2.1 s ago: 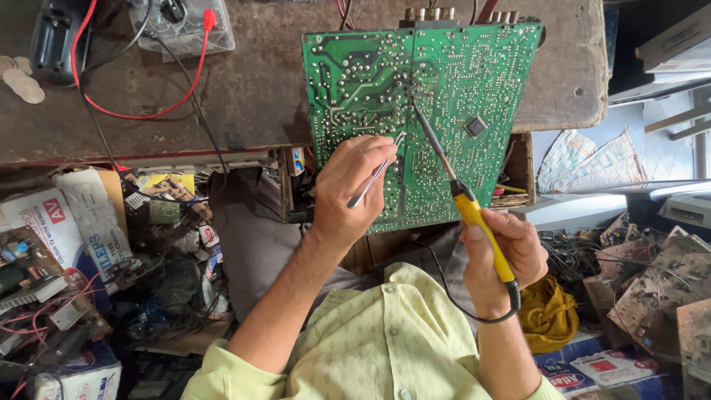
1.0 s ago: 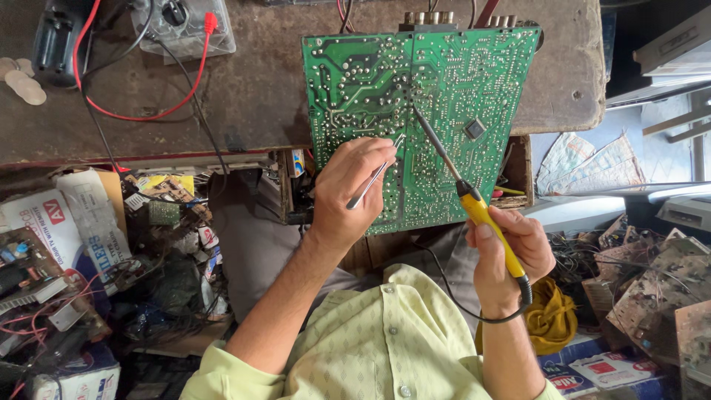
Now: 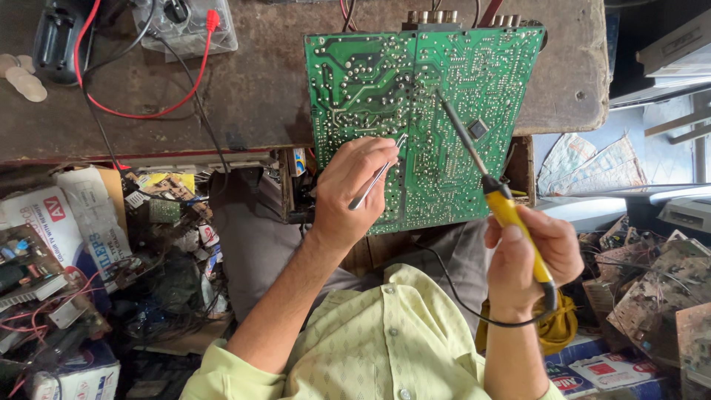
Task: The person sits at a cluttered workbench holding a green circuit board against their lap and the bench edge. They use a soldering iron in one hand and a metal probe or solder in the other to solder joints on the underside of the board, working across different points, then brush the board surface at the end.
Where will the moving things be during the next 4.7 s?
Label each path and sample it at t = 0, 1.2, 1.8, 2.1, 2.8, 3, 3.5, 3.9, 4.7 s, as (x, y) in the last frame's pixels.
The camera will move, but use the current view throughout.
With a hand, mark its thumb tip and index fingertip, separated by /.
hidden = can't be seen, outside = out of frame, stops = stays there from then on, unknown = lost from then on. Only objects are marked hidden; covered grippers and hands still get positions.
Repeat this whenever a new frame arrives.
yellow-handled soldering iron: (498, 194) (469, 196) (467, 201) (464, 203) (461, 205) (458, 207) (494, 216) (475, 240) (469, 227)
right hand: (515, 226)/(520, 219) (487, 222)/(496, 210) (481, 227)/(493, 217) (472, 228)/(486, 217) (470, 232)/(481, 221) (467, 234)/(478, 221) (501, 241)/(516, 236) (487, 260)/(502, 252) (481, 247)/(495, 239)

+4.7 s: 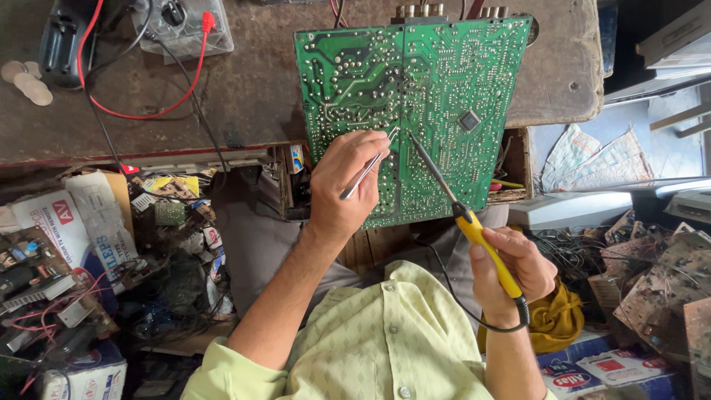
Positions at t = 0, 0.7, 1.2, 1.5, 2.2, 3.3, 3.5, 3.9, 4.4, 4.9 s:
yellow-handled soldering iron: (467, 220) (473, 208) (481, 215) (475, 221) (471, 210) (469, 207) (469, 206) (470, 207) (499, 207) (464, 226)
metal tweezers: (371, 164) (371, 164) (368, 165) (359, 182) stops
left hand: (382, 150)/(382, 141) (382, 150)/(382, 141) (383, 151)/(381, 143) (372, 167)/(372, 157) stops
right hand: (479, 240)/(493, 232) (496, 225)/(491, 215) (501, 239)/(506, 225) (495, 247)/(501, 232) (493, 229)/(494, 217) (492, 225)/(491, 212) (493, 225)/(492, 212) (493, 225)/(492, 211) (523, 233)/(523, 217) (475, 245)/(487, 237)

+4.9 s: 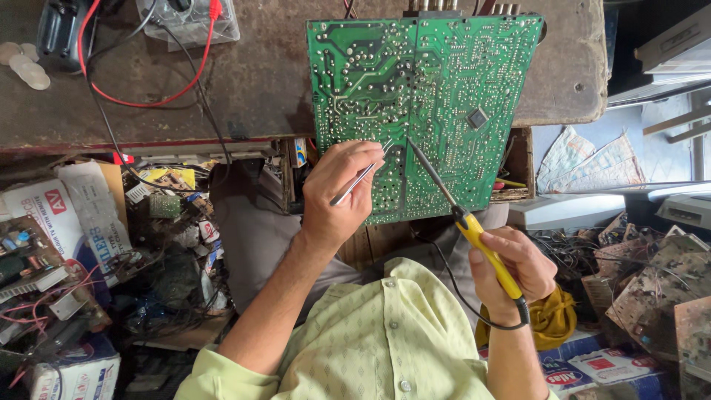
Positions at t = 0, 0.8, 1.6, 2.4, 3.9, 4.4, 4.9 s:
yellow-handled soldering iron: (467, 223) (455, 221) (471, 209) (470, 208) (460, 207) stops
right hand: (477, 243)/(489, 235) (463, 242)/(469, 235) (493, 230)/(495, 220) (493, 229)/(494, 216) (482, 226)/(481, 213) stops

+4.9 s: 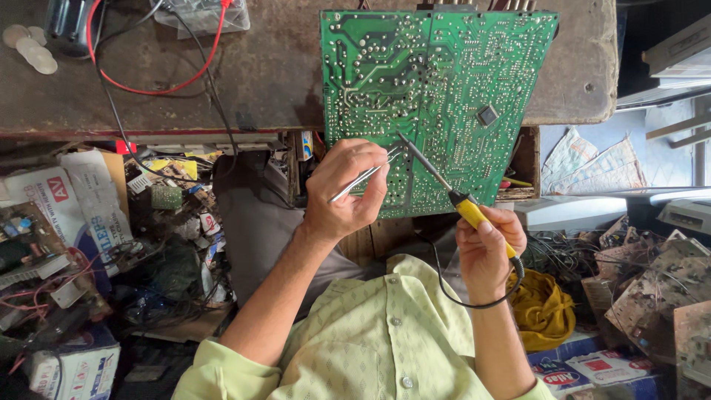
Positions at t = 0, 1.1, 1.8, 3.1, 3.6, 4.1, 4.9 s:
yellow-handled soldering iron: (465, 206) (464, 208) (465, 209) (600, 162) (585, 76) (577, 83) (564, 206)
left hand: (383, 166)/(380, 158) (377, 147)/(377, 138) (375, 154)/(373, 145) stops
right hand: (487, 225)/(487, 212) (484, 225)/(486, 213) (487, 226)/(487, 214) (610, 192)/(613, 188) (601, 83)/(602, 83) (595, 89)/(596, 89) (588, 226)/(579, 220)

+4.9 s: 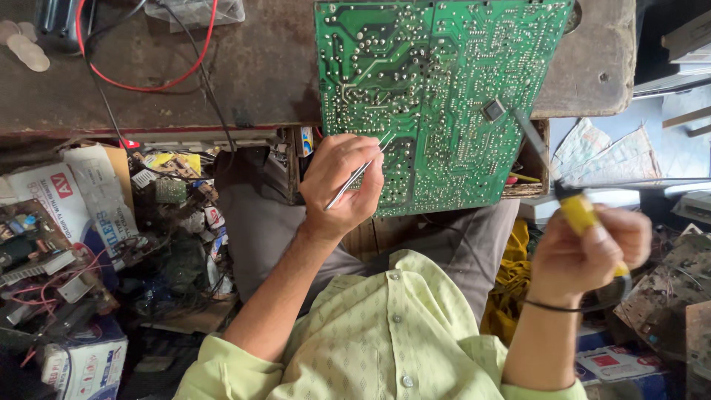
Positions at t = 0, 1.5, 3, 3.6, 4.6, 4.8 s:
yellow-handled soldering iron: (573, 203) (476, 204) (462, 204) (469, 210) (438, 222) (464, 227)
right hand: (598, 224)/(588, 218) (501, 225)/(501, 213) (478, 227)/(483, 212) (486, 234)/(492, 222) (438, 246)/(450, 244) (462, 250)/(477, 247)

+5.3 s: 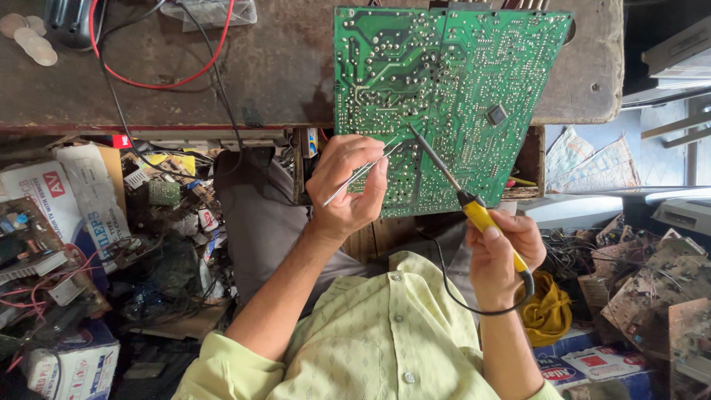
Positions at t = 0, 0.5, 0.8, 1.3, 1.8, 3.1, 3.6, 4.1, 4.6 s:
yellow-handled soldering iron: (472, 207) (473, 198) (495, 212) (468, 200) (470, 195) (469, 196) (469, 195) (470, 196) (498, 208)
metal tweezers: (361, 171) (361, 171) (352, 171) (344, 166) (348, 167) (363, 165) (366, 166) (358, 167) (359, 166)
left hand: (383, 158)/(377, 152) (381, 158)/(377, 152) (375, 154)/(367, 146) (369, 151)/(359, 141) (372, 152)/(364, 142) (379, 151)/(378, 143) (382, 149)/(382, 142) (375, 148)/(376, 144) (375, 148)/(373, 144)
right hand: (495, 227)/(498, 219) (496, 215)/(496, 204) (515, 236)/(519, 224) (490, 222)/(492, 210) (492, 214)/(493, 202) (492, 215)/(494, 201) (492, 214)/(494, 200) (493, 215)/(495, 202) (516, 232)/(521, 218)

